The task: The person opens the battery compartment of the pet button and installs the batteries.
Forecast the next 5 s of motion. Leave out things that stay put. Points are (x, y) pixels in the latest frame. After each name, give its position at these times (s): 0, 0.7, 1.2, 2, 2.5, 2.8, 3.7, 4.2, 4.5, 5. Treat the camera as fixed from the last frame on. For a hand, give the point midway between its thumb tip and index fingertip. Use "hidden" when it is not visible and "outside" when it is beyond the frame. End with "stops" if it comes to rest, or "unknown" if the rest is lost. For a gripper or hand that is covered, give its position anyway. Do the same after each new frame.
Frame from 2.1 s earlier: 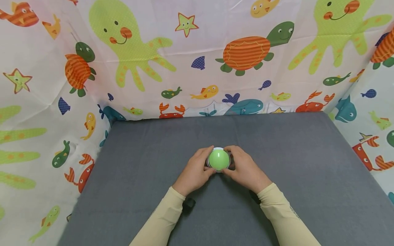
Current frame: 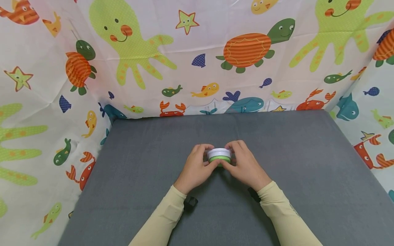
right hand: (224, 155) (224, 161) (224, 163) (223, 167) (221, 167) (221, 164) stops

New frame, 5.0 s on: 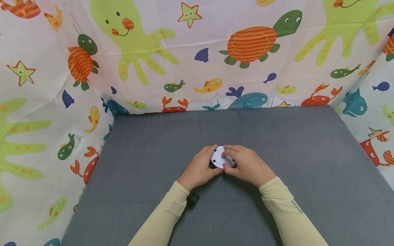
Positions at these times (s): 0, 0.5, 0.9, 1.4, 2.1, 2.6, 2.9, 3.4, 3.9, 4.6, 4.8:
white battery cover: (223, 161) (223, 160) (223, 160) (223, 160) (222, 158) (222, 157) (226, 157) (229, 155) (267, 157) (276, 160) hidden
right hand: (225, 160) (224, 161) (224, 161) (224, 162) (224, 160) (224, 160) (228, 160) (232, 159) (267, 160) (274, 161) (266, 156)

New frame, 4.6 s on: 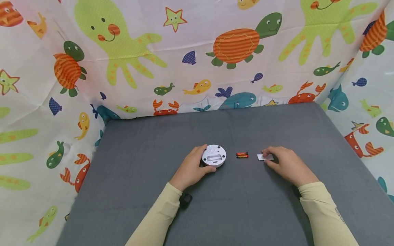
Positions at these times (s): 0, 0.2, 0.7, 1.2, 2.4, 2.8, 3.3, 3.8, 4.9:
red and black battery: (242, 154) (242, 154) (241, 155) (240, 155) (216, 157) stops
right hand: (264, 158) (256, 154) (242, 153) (242, 154) (218, 157) (215, 157) (219, 153) (221, 153) (225, 150)

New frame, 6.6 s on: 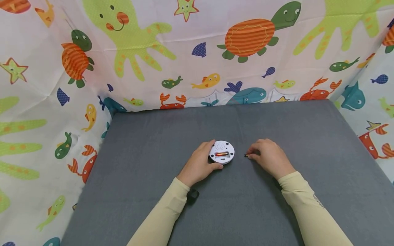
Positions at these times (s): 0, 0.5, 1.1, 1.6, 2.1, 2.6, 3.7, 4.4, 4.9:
white battery cover: (274, 156) (274, 156) (274, 156) (274, 156) (274, 156) (274, 156) (274, 156) (275, 157) (265, 155)
red and black battery: (249, 155) (237, 150) (217, 156) (220, 157) stops
right hand: (249, 156) (237, 150) (218, 156) (220, 153) (220, 155) (222, 153) (248, 149) (276, 160) (267, 159)

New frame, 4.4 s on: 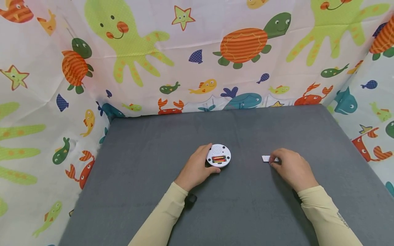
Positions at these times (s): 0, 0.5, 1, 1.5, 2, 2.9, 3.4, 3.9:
white battery cover: (270, 159) (260, 157) (229, 154) (215, 157) stops
right hand: (272, 163) (263, 161) (235, 158) (221, 162) (221, 162) (223, 153) stops

